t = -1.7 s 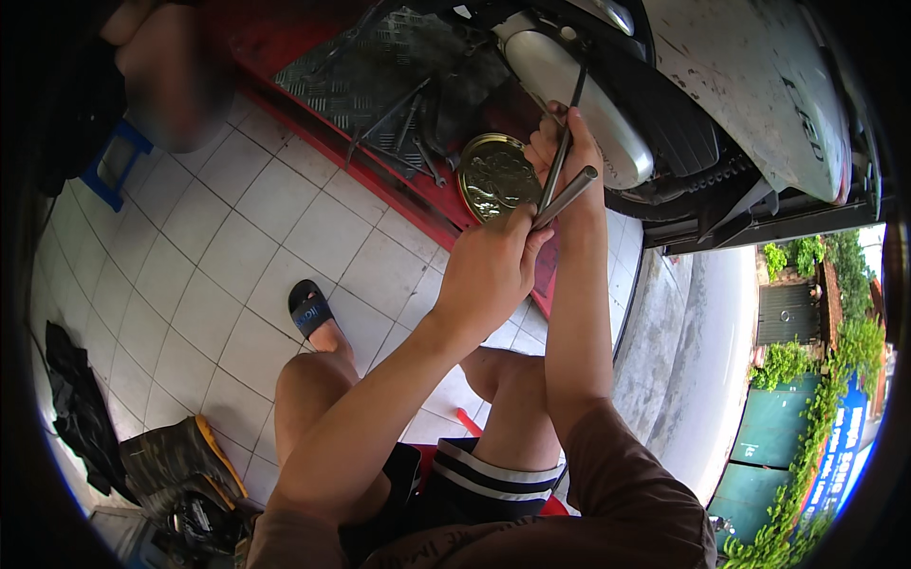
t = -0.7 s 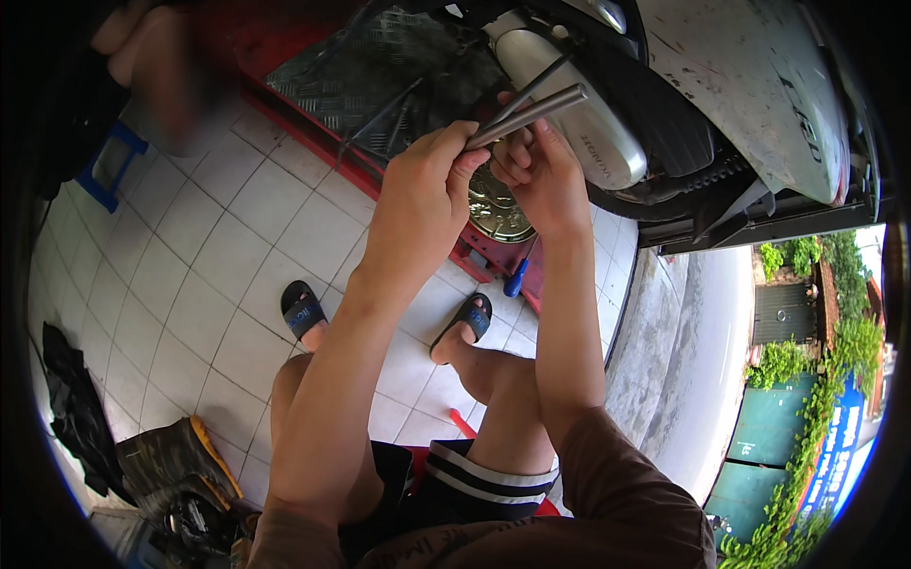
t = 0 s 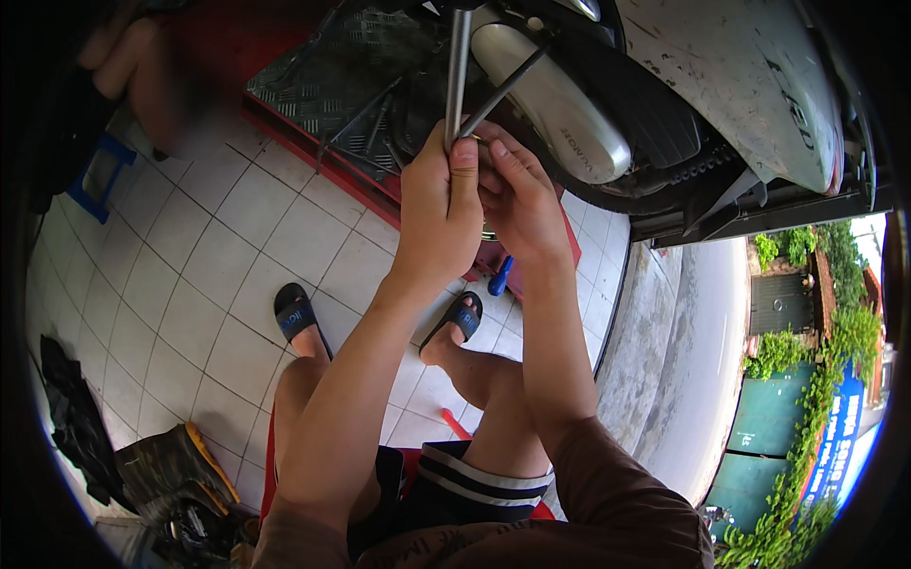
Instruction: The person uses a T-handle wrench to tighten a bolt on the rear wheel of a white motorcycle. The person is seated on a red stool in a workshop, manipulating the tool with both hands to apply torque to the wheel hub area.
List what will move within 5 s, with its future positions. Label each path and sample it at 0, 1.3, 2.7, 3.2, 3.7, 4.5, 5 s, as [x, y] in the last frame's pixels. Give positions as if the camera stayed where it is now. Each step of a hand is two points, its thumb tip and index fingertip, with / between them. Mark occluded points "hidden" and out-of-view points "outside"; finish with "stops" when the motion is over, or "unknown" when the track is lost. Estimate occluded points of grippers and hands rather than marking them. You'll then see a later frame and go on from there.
metal T-handle wrench: [477, 115] [468, 115] [483, 122] [468, 129] [464, 129] [473, 125] [473, 135]
left hand: [462, 125]/[477, 150] [453, 191]/[416, 142] [486, 221]/[443, 161] [485, 211]/[435, 149] [500, 230]/[471, 168] [486, 219]/[450, 159] [488, 234]/[460, 180]
right hand: [496, 135]/[459, 124] [468, 106]/[445, 119] [499, 96]/[478, 100] [498, 93]/[476, 96] [497, 92]/[479, 97] [508, 90]/[485, 91] [504, 95]/[488, 98]

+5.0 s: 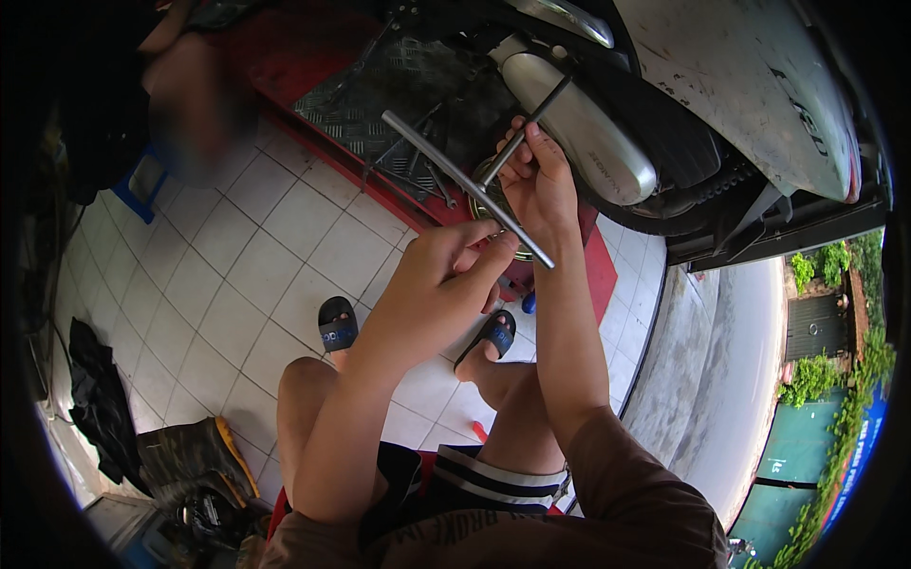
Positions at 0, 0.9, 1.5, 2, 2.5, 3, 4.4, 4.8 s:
metal T-handle wrench: [501, 159] [524, 166] [545, 315] [538, 315] [540, 268] [517, 172] [407, 105] [408, 105]
left hand: [511, 246]/[489, 200] [499, 237]/[478, 243] [548, 360]/[523, 358] [542, 358]/[522, 357] [534, 328]/[518, 323] [497, 218]/[477, 207] [353, 113]/[377, 170] [371, 107]/[411, 131]
right hand: [529, 121]/[515, 125] [555, 74]/[565, 70] [511, 218]/[510, 216] [494, 233]/[495, 235] [525, 184]/[510, 181] [520, 97]/[506, 86] [412, 92]/[398, 105] [423, 82]/[410, 96]

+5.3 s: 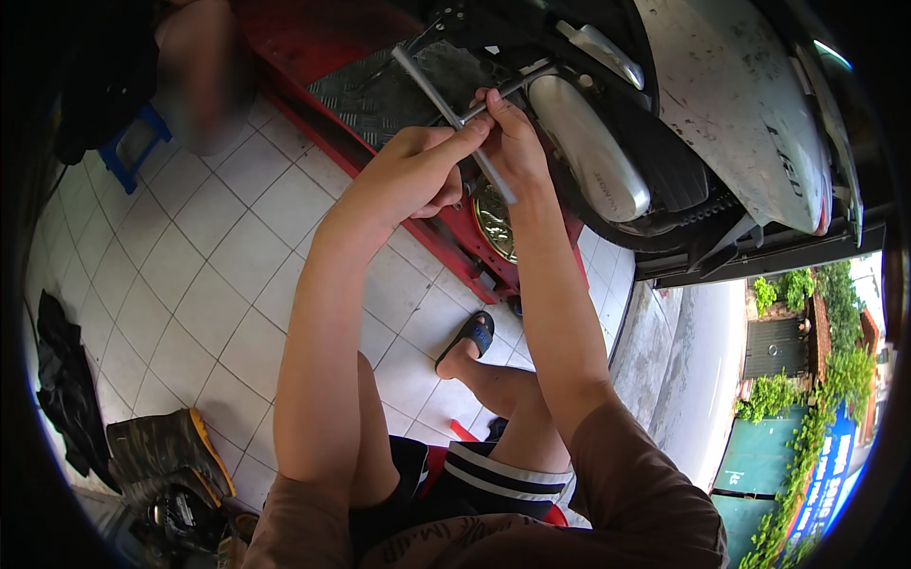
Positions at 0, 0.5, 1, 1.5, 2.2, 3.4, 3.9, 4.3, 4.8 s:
metal T-handle wrench: [473, 112] [480, 108] [479, 108] [480, 108] [496, 118] [497, 145] [499, 237] [490, 251] [477, 197]
left hand: [474, 122]/[474, 138] [488, 108]/[481, 112] [515, 148]/[495, 110] [490, 152]/[486, 138] [506, 186]/[501, 158] [496, 166]/[474, 188] [478, 267]/[466, 267] [463, 274]/[455, 283] [462, 210]/[447, 214]
right hand: [491, 86]/[478, 95] [498, 88]/[488, 97] [506, 84]/[493, 93] [512, 80]/[500, 87] [524, 83]/[516, 92] [546, 61]/[554, 63] [516, 190]/[523, 185] [516, 219]/[522, 212] [472, 274]/[470, 253]

